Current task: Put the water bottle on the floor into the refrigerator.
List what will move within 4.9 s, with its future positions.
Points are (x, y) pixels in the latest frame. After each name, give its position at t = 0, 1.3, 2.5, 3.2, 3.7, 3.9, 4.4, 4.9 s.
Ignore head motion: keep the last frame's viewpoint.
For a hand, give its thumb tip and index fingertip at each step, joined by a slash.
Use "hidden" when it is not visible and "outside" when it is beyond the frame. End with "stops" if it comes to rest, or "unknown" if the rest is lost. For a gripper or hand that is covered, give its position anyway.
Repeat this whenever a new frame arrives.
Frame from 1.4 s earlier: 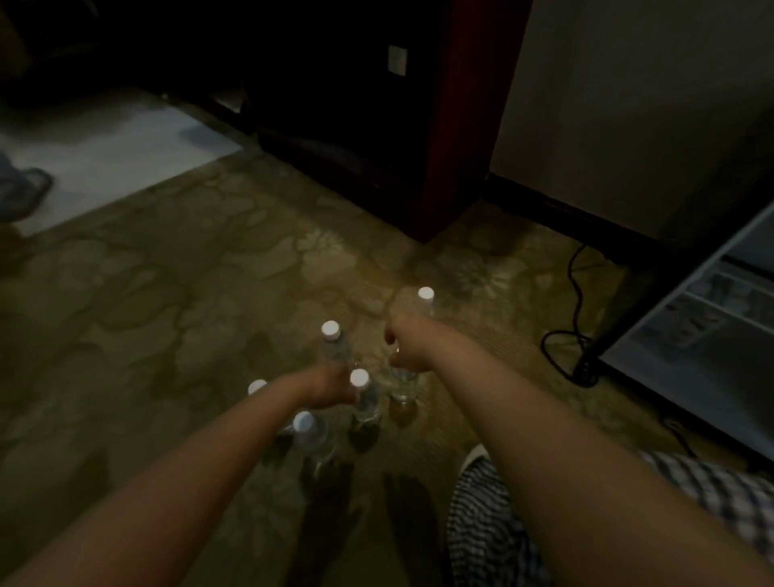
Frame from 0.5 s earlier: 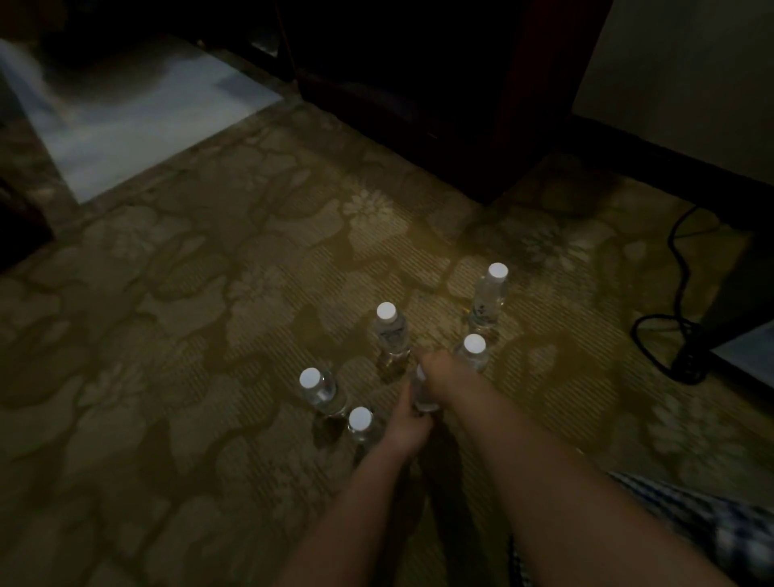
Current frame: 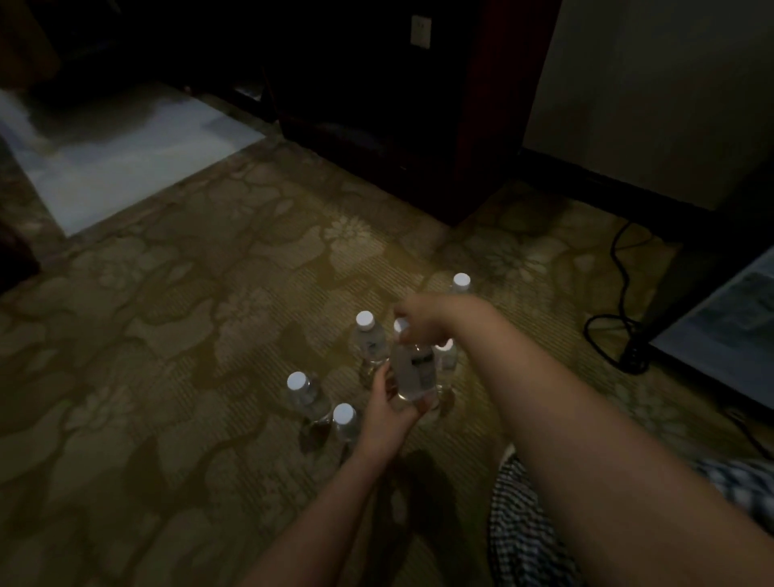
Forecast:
clear water bottle with white cap: (412, 362) outside outside outside outside outside outside outside
left hand: (435, 394)/(405, 355) outside outside outside unknown
right hand: (396, 335)/(397, 328) outside outside outside unknown

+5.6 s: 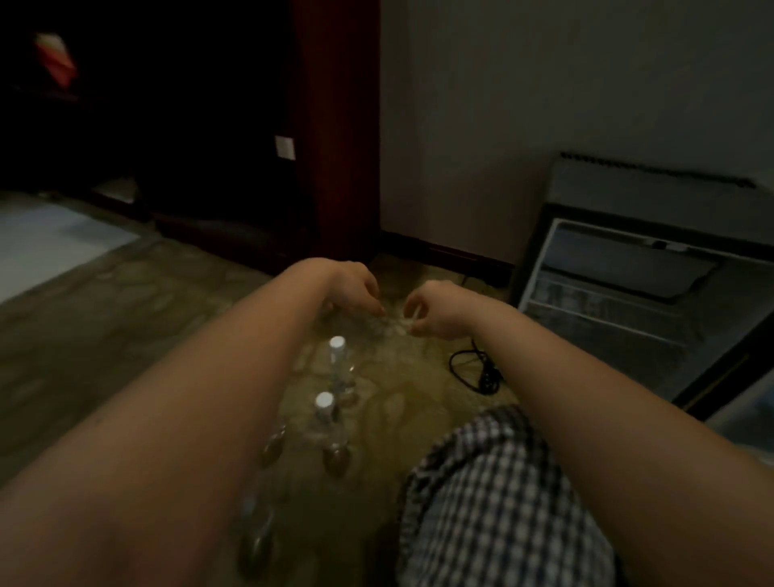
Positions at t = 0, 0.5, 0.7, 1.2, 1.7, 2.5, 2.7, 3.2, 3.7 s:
clear water bottle with white cap: hidden (231, 512) (231, 512) (223, 521) (210, 523) (297, 407) (376, 356) (566, 302) (584, 318)
left hand: (383, 312)/(378, 303) (189, 505)/(191, 493) (179, 544)/(191, 533) (228, 547)/(215, 512) (231, 548)/(218, 506) (328, 427)/(310, 389) (411, 388)/(388, 333) (601, 326)/(572, 286) (602, 340)/(585, 307)
right hand: (404, 328)/(401, 316) (256, 483)/(254, 466) (242, 507)/(239, 480) (222, 520)/(220, 490) (191, 503)/(197, 484) (272, 365)/(289, 329) (374, 316)/(378, 297) (592, 259)/(581, 241) (595, 286)/(602, 285)

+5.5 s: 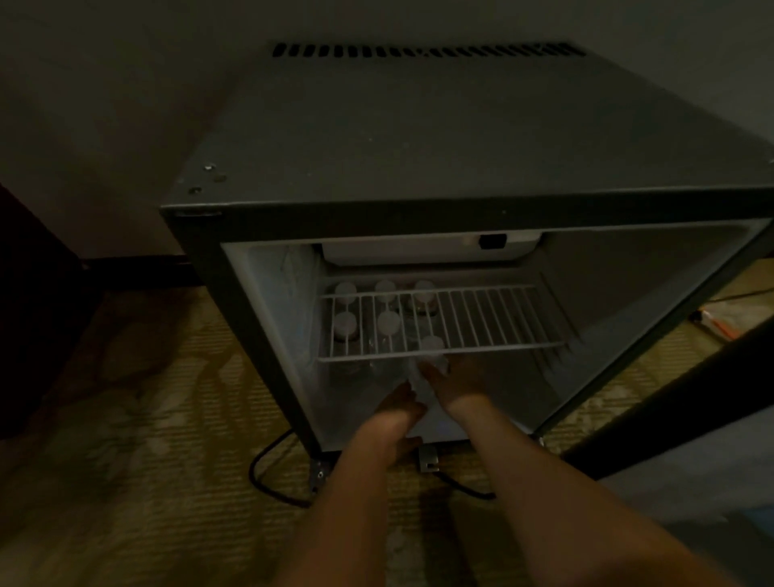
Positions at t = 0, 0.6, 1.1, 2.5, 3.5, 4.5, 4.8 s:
clear water bottle with white cap: (427, 374) (426, 347) stops
left hand: (422, 408)/(411, 384) (422, 382)/(408, 363) (384, 404)/(382, 401) outside outside unknown
right hand: (419, 362)/(438, 354) (423, 358)/(439, 348) (416, 385)/(425, 377) outside outside unknown

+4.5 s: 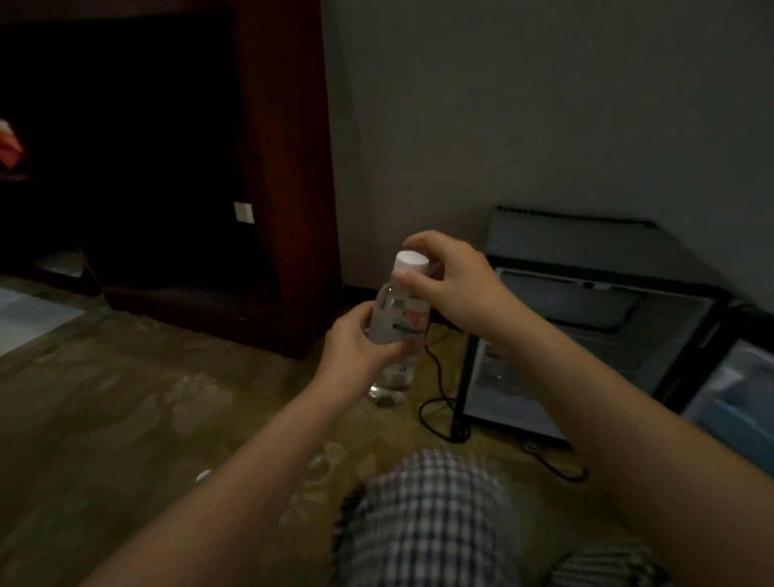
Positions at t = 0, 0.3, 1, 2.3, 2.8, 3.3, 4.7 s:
clear water bottle with white cap: (398, 329) (515, 306) (611, 379) (573, 386) (571, 370) (569, 355) hidden
left hand: (420, 342)/(403, 317) (550, 315)/(530, 297) (644, 382)/(629, 363) (564, 398)/(563, 399) unknown
right hand: (390, 265)/(395, 244) (521, 255)/(524, 243) (618, 351)/(620, 339) (569, 384)/(575, 384) unknown

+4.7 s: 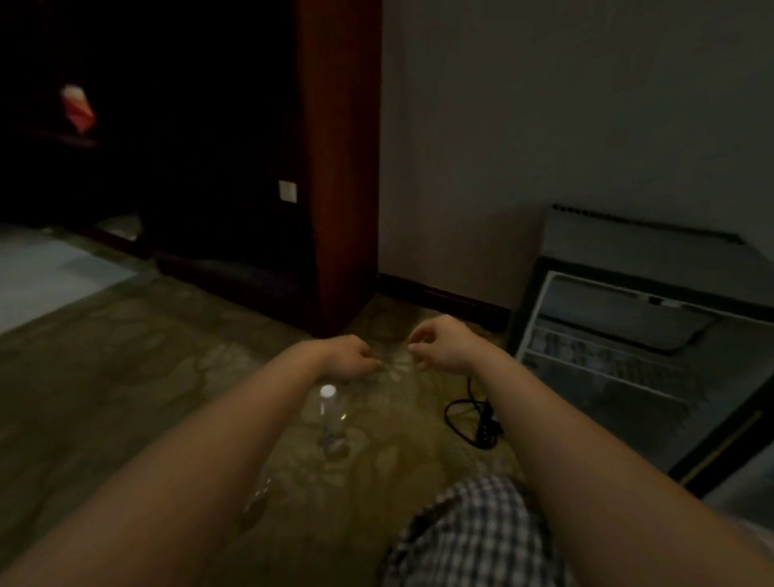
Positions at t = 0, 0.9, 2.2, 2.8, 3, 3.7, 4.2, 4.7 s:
clear water bottle with white cap: hidden (122, 576) outside (202, 524) (334, 426) (602, 325) (633, 384) (614, 410)
left hand: (382, 362)/(370, 365) (166, 584)/(114, 563) outside (272, 507)/(268, 453) (376, 421)/(367, 369) (636, 333)/(614, 316) (658, 389)/(633, 371) (631, 423)/(617, 410)
right hand: (407, 346)/(404, 344) (187, 571)/(192, 548) outside (223, 458)/(232, 445) (331, 362)/(333, 341) (621, 258)/(617, 261) (653, 341)/(653, 341) (621, 391)/(627, 387)

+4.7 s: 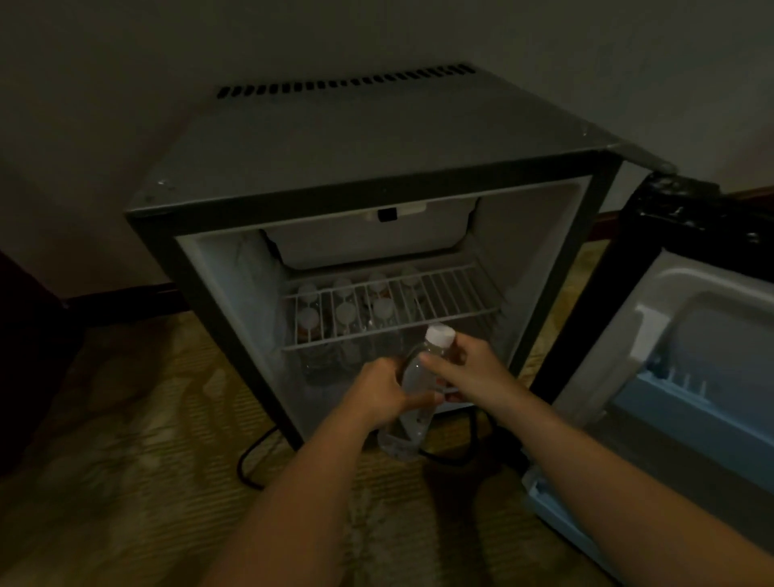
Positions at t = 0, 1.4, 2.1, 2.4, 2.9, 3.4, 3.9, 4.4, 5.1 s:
clear water bottle with white cap: (417, 391) (416, 325) (402, 339) hidden hidden hidden hidden hidden hidden
clear water bottle with white cap: outside outside outside outside outside outside outside outside (136, 527)
left hand: (444, 394)/(426, 371) (418, 361)/(406, 345) (292, 412)/(285, 408) outside/(29, 554) outside outside outside outside outside/(55, 503)
right hand: (418, 352)/(424, 339) (414, 326)/(419, 321) (327, 390)/(343, 399) (96, 557)/(151, 515) outside outside outside outside outside

